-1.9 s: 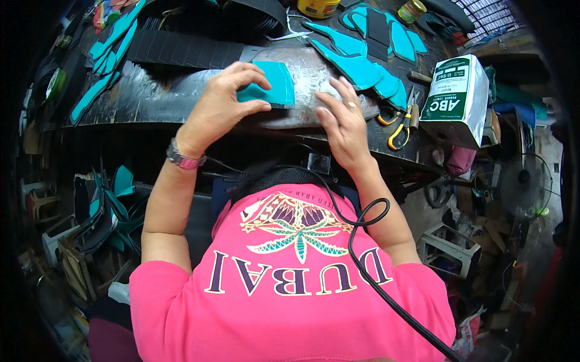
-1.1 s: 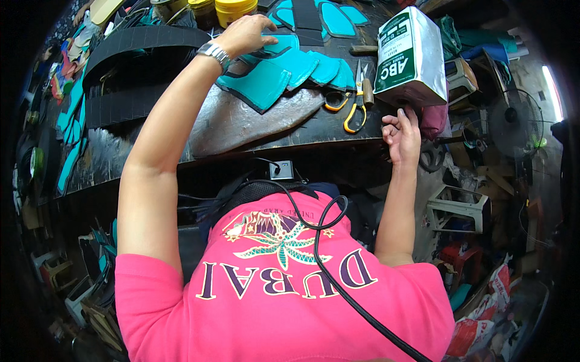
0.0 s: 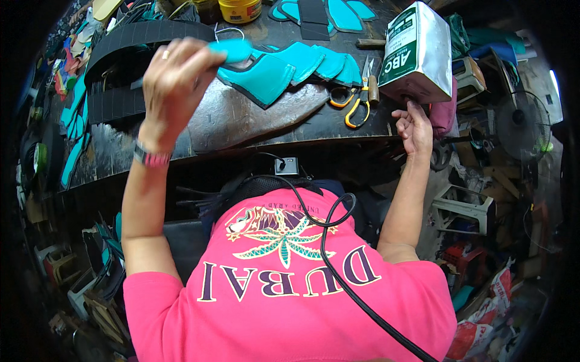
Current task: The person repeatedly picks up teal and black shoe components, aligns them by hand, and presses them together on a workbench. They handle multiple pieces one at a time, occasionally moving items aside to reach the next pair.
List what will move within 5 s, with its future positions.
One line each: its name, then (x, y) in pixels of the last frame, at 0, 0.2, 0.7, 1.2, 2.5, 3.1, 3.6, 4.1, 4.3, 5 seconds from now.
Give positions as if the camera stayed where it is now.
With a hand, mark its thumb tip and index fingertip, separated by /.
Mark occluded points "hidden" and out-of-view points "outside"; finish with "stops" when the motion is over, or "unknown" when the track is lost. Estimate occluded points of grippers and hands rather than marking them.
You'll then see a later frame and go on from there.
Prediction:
teal and black shoe piece: (228, 51) (208, 106) (212, 113) stops
left hand: (214, 66)/(219, 55) (206, 126)/(208, 116) (220, 133)/(210, 99) (220, 134)/(213, 107) (226, 132)/(216, 106) (227, 131)/(216, 106) (223, 132)/(214, 108) stops
right hand: (410, 102)/(405, 100) (401, 107)/(396, 102) (390, 86)/(387, 89) (389, 105)/(377, 89) (265, 137)/(238, 132) (218, 118)/(225, 81) (242, 160)/(243, 134) (392, 100)/(398, 96) (390, 93)/(398, 90) (336, 107)/(331, 92)

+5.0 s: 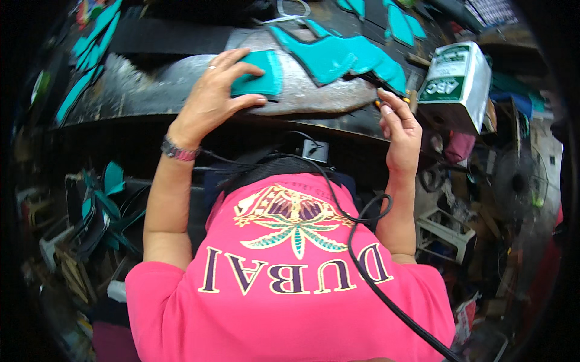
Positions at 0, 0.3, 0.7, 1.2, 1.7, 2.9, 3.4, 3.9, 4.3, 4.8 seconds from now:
teal and black shoe piece: (258, 75) (256, 76) (256, 77) (255, 76) (254, 74) (298, 42) (313, 39) stops
green and white ABC tin: (456, 87) (456, 87) (456, 87) (456, 87) (456, 87) (456, 87) (456, 87) (456, 87) (458, 103) (455, 101)
left hand: (260, 101)/(258, 72) (265, 100)/(260, 71) (265, 100)/(259, 71) (260, 93)/(255, 69) (252, 91)/(240, 59) (283, 39)/(292, 20) (350, 83)/(364, 69) (451, 86)/(474, 91) (457, 96)/(473, 99) (453, 90)/(468, 96)
right hand: (383, 109)/(381, 94) (288, 81)/(283, 61) (288, 93)/(281, 72) (278, 123)/(276, 91) (266, 98)/(275, 65) (426, 140)/(455, 141) (426, 142)/(457, 147) (421, 137)/(456, 138) (421, 129)/(465, 141) (426, 127)/(465, 146)

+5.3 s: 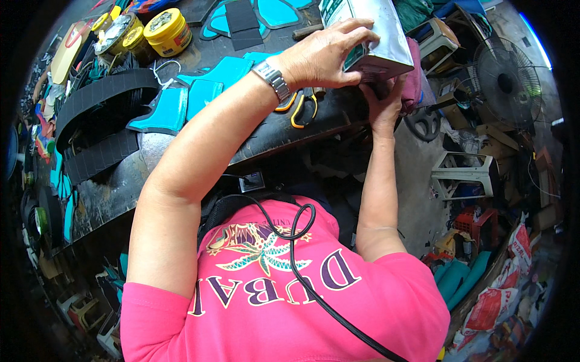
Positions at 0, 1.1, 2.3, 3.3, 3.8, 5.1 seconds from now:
green and white ABC tin: (373, 40) (371, 36) (364, 23) outside outside hidden
left hand: (361, 72)/(378, 40) (366, 72)/(379, 44) (292, 104)/(304, 82) (143, 148)/(144, 141) (142, 149)/(143, 144) (136, 140)/(136, 131)
right hand: (361, 85)/(398, 67) (368, 84)/(385, 56) (361, 24)/outside outside outside (408, 3)/outside

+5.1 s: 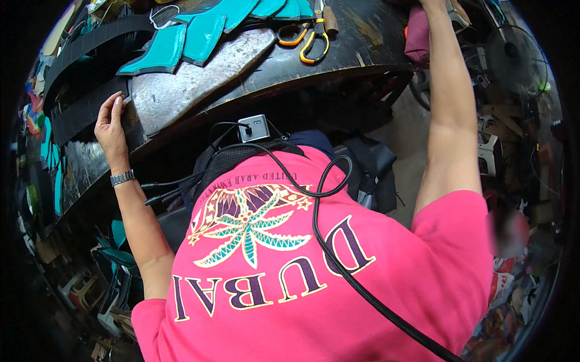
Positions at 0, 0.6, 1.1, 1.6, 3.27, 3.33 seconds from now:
left hand: (117, 101)/(118, 93) (104, 168)/(101, 161) (189, 172)/(187, 168) (217, 132)/(219, 118) (142, 127)/(148, 129) (135, 117)/(141, 118)
right hand: outside (347, 65)/(350, 47) (186, 62)/(165, 40) (183, 64)/(163, 36) (396, 105)/(412, 102) (396, 108)/(414, 106)

